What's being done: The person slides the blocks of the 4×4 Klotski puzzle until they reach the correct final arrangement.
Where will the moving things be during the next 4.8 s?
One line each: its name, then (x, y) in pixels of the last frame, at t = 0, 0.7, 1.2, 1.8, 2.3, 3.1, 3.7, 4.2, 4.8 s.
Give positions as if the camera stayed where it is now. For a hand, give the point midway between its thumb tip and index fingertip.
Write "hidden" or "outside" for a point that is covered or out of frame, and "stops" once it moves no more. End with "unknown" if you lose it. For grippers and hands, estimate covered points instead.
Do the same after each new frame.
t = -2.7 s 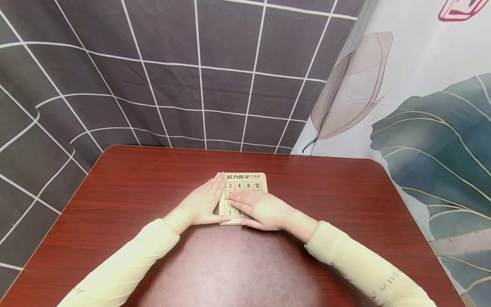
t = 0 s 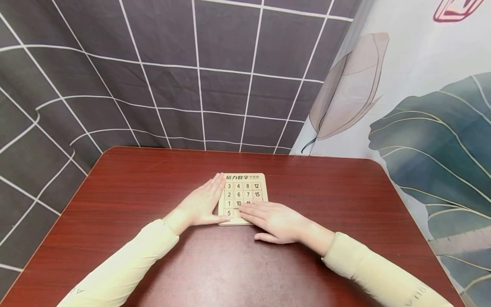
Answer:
wooden tile number 14: hidden hidden (258, 203) (258, 203) (258, 203) (259, 204) (259, 212) stops
right hand: (250, 226) (250, 227) (256, 226) (269, 226) (261, 227) (266, 218) (268, 229) (266, 209) (267, 218)

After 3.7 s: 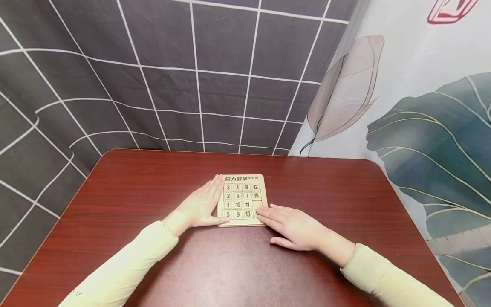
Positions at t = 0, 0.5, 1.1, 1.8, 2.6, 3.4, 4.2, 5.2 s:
right hand: (267, 229) (265, 210) (266, 219) (261, 198) (262, 207) (258, 200) (247, 198) (251, 199)

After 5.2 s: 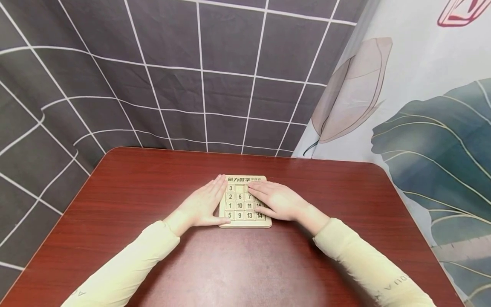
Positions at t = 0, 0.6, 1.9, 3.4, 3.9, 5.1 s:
right hand: (253, 200) (237, 200) (237, 205) (237, 208) (238, 227) (248, 227)

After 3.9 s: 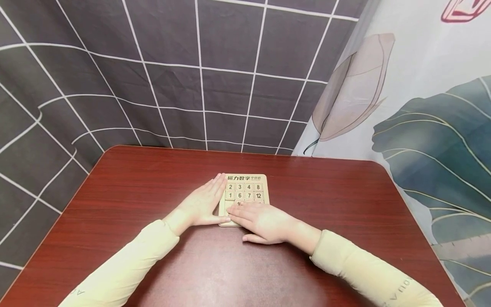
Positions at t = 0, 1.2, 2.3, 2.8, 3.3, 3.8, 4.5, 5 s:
wooden tile number 14: hidden hidden hidden hidden hidden (260, 215) (251, 215) (250, 214)
right hand: (238, 226) (248, 226) (254, 227) (259, 228) (251, 228) (269, 229) (259, 229) (266, 217)

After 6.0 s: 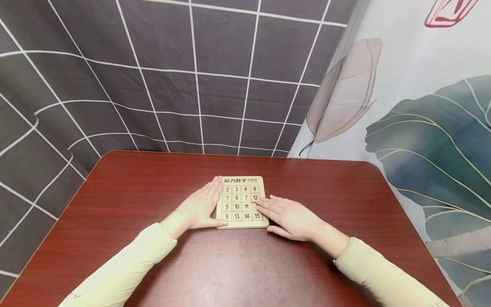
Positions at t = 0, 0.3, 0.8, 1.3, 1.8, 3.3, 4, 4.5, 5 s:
right hand: (265, 219) (263, 209) (264, 218) (264, 207) (261, 202) (259, 200) (247, 199) (246, 200) (252, 199)

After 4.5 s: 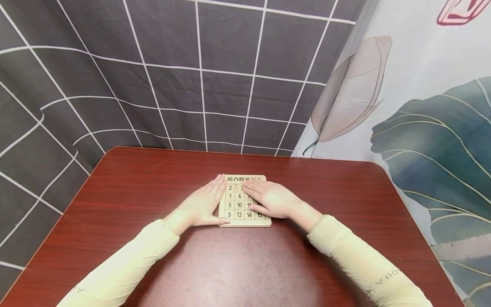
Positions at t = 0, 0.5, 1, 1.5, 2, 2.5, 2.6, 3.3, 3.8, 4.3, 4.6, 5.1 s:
right hand: (249, 198) (255, 198) (238, 199) (242, 198) (242, 203) (237, 206) (237, 204) (238, 212) (238, 214) (237, 210) (237, 222) (238, 222)

